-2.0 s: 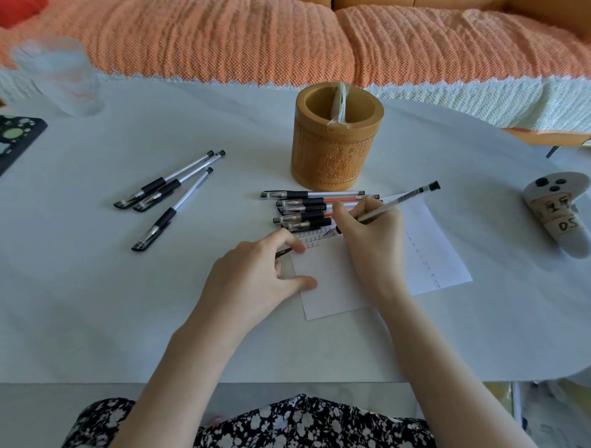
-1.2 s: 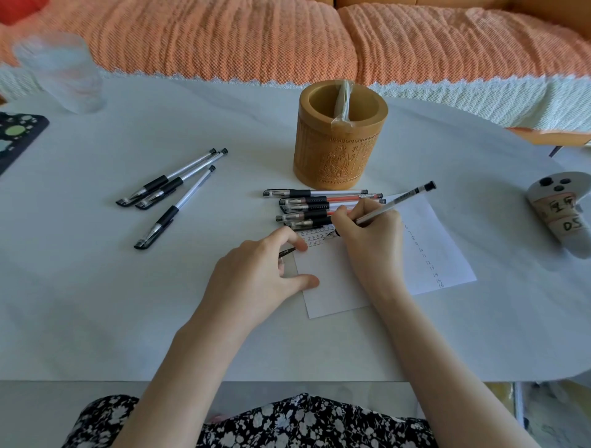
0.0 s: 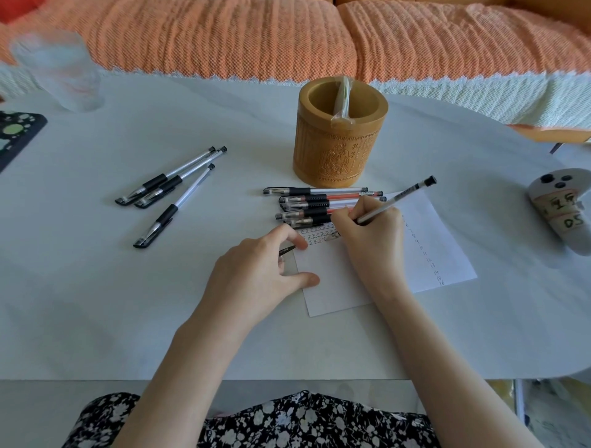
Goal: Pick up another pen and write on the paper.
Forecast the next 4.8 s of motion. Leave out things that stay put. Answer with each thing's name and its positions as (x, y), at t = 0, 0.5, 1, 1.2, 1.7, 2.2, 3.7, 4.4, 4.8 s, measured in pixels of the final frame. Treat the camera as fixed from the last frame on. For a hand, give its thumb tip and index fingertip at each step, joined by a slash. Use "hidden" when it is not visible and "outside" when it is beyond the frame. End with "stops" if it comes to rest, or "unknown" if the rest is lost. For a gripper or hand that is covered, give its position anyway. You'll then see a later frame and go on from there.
black-capped gel pen: (380, 209) (380, 208) (379, 210) (379, 208) (379, 208) (381, 208) (360, 201) (333, 206) (330, 193)
left hand: (324, 274)/(307, 244) (324, 275)/(307, 243) (323, 274)/(306, 244) (322, 275)/(306, 245) (323, 273)/(306, 243) (323, 273)/(305, 242) (316, 236)/(317, 248) (300, 221)/(294, 243) (261, 211)/(261, 206)
right hand: (343, 215)/(359, 229) (344, 212)/(362, 229) (341, 212)/(357, 229) (340, 215)/(355, 229) (340, 214)/(357, 229) (342, 216)/(360, 228) (329, 215)/(325, 223) (325, 216)/(322, 195) (323, 201)/(323, 184)

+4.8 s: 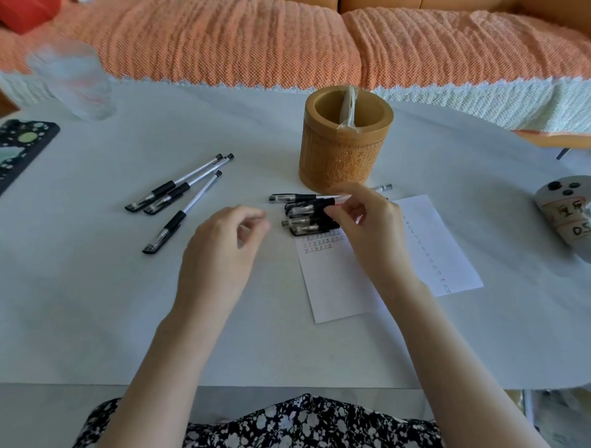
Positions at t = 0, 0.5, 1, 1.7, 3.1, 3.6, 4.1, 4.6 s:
black-capped gel pen: (183, 212) (190, 205) (299, 220) (355, 213) (397, 212) (391, 213) stops
left hand: (268, 218)/(267, 213) (184, 223)/(189, 212) (282, 234)/(279, 215) (322, 227)/(329, 230) (339, 295)/(328, 269) stops
right hand: (329, 208)/(328, 191) (339, 204)/(335, 196) (314, 204)/(307, 201) (327, 208)/(332, 224) (355, 191)/(352, 221) (353, 211)/(369, 233) stops

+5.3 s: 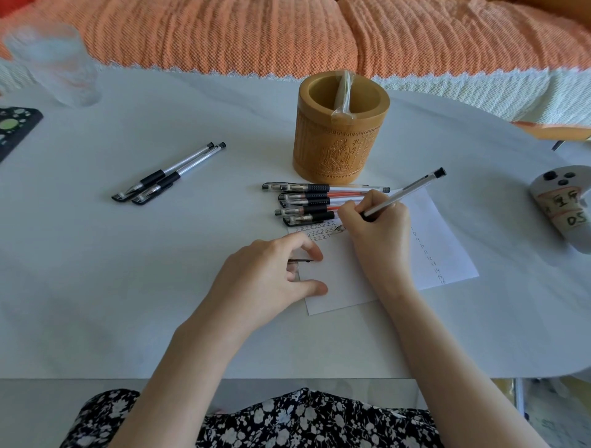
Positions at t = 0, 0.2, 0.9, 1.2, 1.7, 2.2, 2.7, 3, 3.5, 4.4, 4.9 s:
black-capped gel pen: (386, 202) (384, 202) (384, 203) (384, 202) (387, 200) (395, 206) (356, 201) (350, 203) (338, 190) (320, 200) (320, 200)
black-capped gel pen: (163, 172) (163, 172) (163, 172) (163, 172) (163, 172) (163, 172) (163, 172) (163, 172) (163, 172) (163, 172) (172, 182)
black-capped gel pen: (179, 173) (179, 173) (179, 173) (179, 173) (179, 173) (179, 173) (179, 173) (179, 173) (179, 173) (179, 173) (189, 186)
left hand: (334, 286)/(321, 258) (333, 287)/(321, 258) (333, 286)/(320, 258) (332, 284)/(320, 256) (333, 286)/(320, 256) (315, 243)/(319, 218) (319, 237)/(321, 209) (308, 230)/(310, 231) (303, 209)/(300, 210) (182, 197)/(182, 173) (182, 195)/(173, 180)
right hand: (348, 208)/(366, 226) (347, 208)/(361, 223) (345, 210)/(361, 226) (345, 210)/(360, 223) (347, 210)/(367, 222) (341, 199)/(368, 226) (334, 200)/(316, 224) (332, 204)/(321, 213) (342, 195)/(337, 215) (329, 205)/(328, 190) (327, 208)/(320, 200)

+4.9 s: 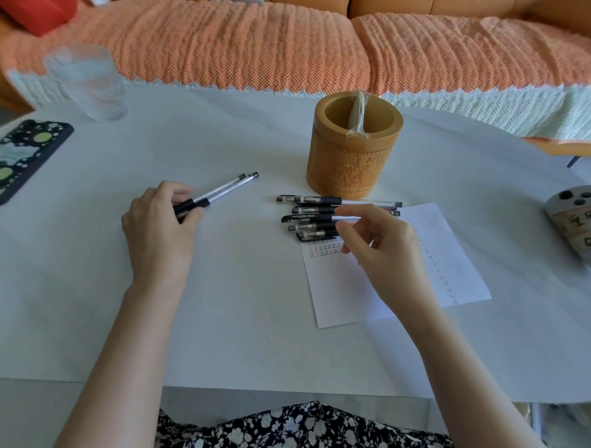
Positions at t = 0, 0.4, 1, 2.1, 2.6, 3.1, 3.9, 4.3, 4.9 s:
black-capped gel pen: (196, 199) (199, 215) (192, 222) (351, 219) (369, 227) (412, 227) (405, 223) stops
black-capped gel pen: (209, 200) (214, 211) stops
left hand: (200, 207)/(191, 193) (211, 218)/(207, 203) (211, 220)/(192, 214) (321, 233)/(325, 236) (342, 238)/(337, 240) (341, 294)/(332, 271) stops
right hand: (339, 224)/(332, 216) (339, 225)/(330, 219) (342, 225)/(331, 220) (364, 197)/(344, 214) (341, 216)/(361, 222) (358, 204)/(369, 233) (364, 220)/(379, 243) stops

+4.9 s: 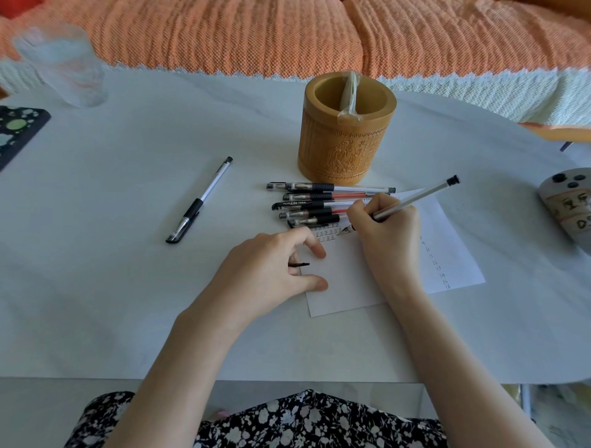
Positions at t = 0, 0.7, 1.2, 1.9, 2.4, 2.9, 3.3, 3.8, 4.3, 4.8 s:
black-capped gel pen: (399, 206) (400, 205) (399, 206) (398, 206) (398, 205) (399, 204) (412, 208) (373, 222) (361, 209) (351, 197)
left hand: (332, 283)/(323, 259) (332, 282)/(323, 258) (332, 282)/(323, 258) (331, 283)/(324, 258) (331, 282)/(323, 258) (332, 284)/(323, 257) (322, 256)/(325, 225) (328, 250)/(339, 203) (318, 226)/(318, 243) (306, 215)/(308, 232)
right hand: (358, 204)/(373, 226) (357, 207)/(376, 227) (357, 207)/(374, 227) (355, 210)/(371, 228) (355, 211)/(374, 227) (355, 211)/(376, 226) (355, 198)/(375, 223) (309, 216)/(336, 244) (336, 208)/(328, 217) (320, 210)/(327, 234)

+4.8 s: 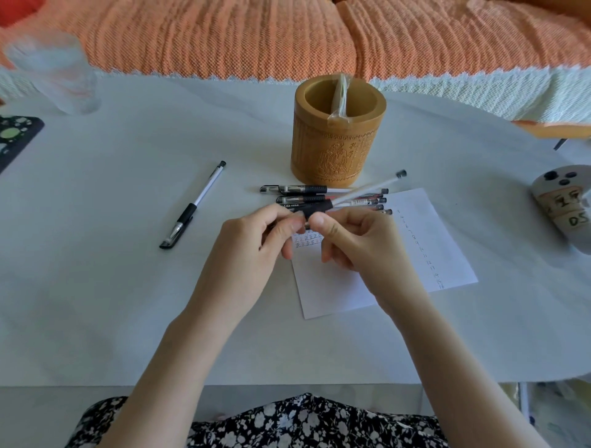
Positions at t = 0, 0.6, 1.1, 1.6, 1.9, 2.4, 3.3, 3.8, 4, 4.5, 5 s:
black-capped gel pen: (339, 200) (327, 196) (323, 198) stops
black-capped gel pen: (194, 204) (194, 204) (196, 209) (308, 210) (327, 207) (333, 207) (396, 200) (397, 202) (394, 203) stops
left hand: (297, 218)/(300, 235) (240, 201)/(246, 194) (191, 213)/(192, 194) (287, 229)/(294, 202) (304, 238)/(305, 212) (319, 218)/(322, 222) (328, 258)/(316, 253) (339, 299)/(337, 268) stops
right hand: (312, 213)/(319, 237) (322, 201)/(320, 186) (330, 201)/(320, 198) (311, 194)/(301, 191) (336, 184)/(323, 203) (345, 179)/(330, 202) (376, 188)/(353, 183) (349, 195)/(365, 228) (352, 203)/(367, 230) stops

